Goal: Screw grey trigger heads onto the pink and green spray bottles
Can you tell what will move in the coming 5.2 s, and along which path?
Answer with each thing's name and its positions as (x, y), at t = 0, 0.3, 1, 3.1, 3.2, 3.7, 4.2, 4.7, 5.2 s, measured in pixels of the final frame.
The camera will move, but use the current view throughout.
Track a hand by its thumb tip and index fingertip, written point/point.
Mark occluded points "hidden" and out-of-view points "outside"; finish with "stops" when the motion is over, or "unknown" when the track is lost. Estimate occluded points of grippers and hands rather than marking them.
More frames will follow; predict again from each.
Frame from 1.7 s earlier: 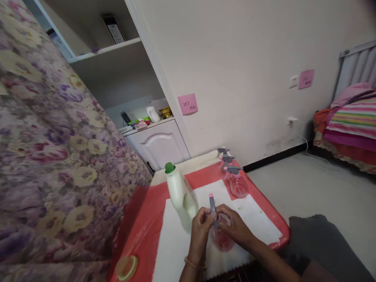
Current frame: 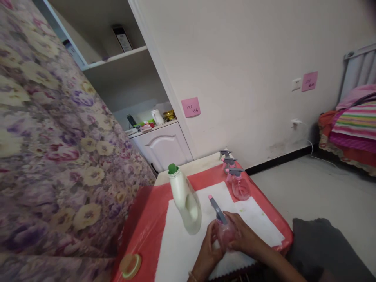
pink spray bottle with grey trigger: (225, 232) (228, 229) (217, 250) hidden hidden (157, 190) stops
left hand: (230, 247)/(221, 220) (234, 245)/(222, 222) (231, 271)/(213, 231) unknown

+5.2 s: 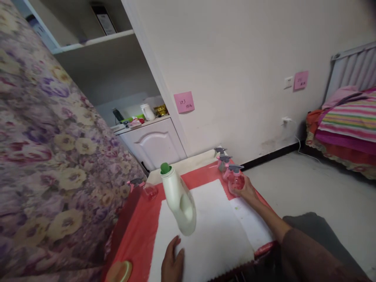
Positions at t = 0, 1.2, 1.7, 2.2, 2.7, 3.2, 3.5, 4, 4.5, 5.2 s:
pink spray bottle body: (236, 183) (219, 240) (218, 240) (216, 245) (214, 245) (215, 247) stops
grey trigger head with tube: (234, 168) (208, 222) (208, 219) (206, 225) (204, 225) (203, 226) (204, 226) (203, 226) stops
left hand: (182, 249)/(177, 239) (214, 264)/(208, 244) (219, 254)/(205, 233) (223, 245)/(212, 228) (219, 253)/(210, 225) (207, 234)/(208, 221) (210, 233)/(211, 220) (210, 235)/(208, 221) (206, 226)/(208, 222) (204, 225)/(208, 217)
right hand: (234, 188)/(238, 174) (222, 253)/(214, 222) (223, 247)/(216, 223) (222, 246)/(216, 233) (218, 259)/(212, 230) (219, 257)/(209, 229) (218, 256)/(208, 227) (217, 255)/(209, 233) (217, 252)/(209, 226) (205, 235)/(203, 231)

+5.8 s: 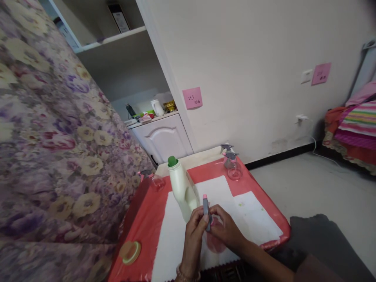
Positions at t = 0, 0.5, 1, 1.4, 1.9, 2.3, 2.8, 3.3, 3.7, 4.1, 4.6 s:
grey trigger head with tube: (207, 213) (206, 213) (206, 211) (206, 210) (207, 210) (207, 210) (207, 209) (201, 207) (190, 209) (146, 225) (163, 223)
left hand: (207, 215)/(210, 207) (207, 215)/(210, 206) (207, 213)/(209, 206) (208, 214)/(209, 207) (209, 214)/(211, 207) (209, 214)/(211, 209) (209, 213)/(211, 208) (201, 213)/(205, 206) (190, 216)/(193, 208) (136, 235)/(145, 220) (165, 231)/(164, 225)
right hand: (207, 225)/(209, 217) (208, 226)/(208, 219) (209, 226)/(207, 221) (209, 226)/(207, 219) (208, 224)/(208, 216) (209, 223)/(208, 216) (210, 223)/(207, 219) (208, 242)/(206, 211) (213, 246)/(208, 214) stops

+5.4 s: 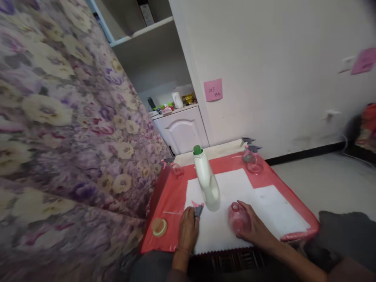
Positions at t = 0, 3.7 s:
pink spray bottle body: (239, 219) (207, 139)
grey trigger head with tube: (198, 211) (188, 212)
right hand: (240, 231)/(239, 202) (220, 140)/(203, 132)

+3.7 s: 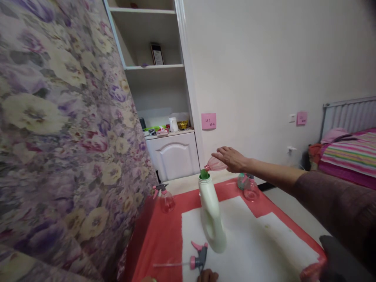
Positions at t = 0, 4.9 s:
pink spray bottle body: (217, 163) (207, 163)
right hand: (229, 164)/(212, 155) (213, 164)/(203, 162)

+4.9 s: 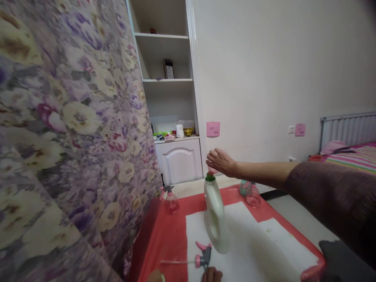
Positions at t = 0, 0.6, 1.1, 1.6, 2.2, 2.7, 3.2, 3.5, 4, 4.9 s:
pink spray bottle body: (214, 165) (213, 166) (221, 170) (258, 230) (260, 248) (260, 248) (262, 249) (261, 248) (262, 248) (264, 250)
grey trigger head with tube: (205, 256) (205, 256) (205, 256) (205, 256) (205, 256) (204, 257) (204, 246) (211, 228) (227, 210) (248, 227)
right hand: (219, 166)/(210, 164) (221, 166)/(209, 165) (229, 170)/(215, 165) (260, 242)/(252, 217) (266, 266)/(255, 231) (267, 266)/(255, 230) (270, 266)/(257, 230) (269, 267)/(256, 229) (269, 266)/(256, 229) (269, 271)/(255, 228)

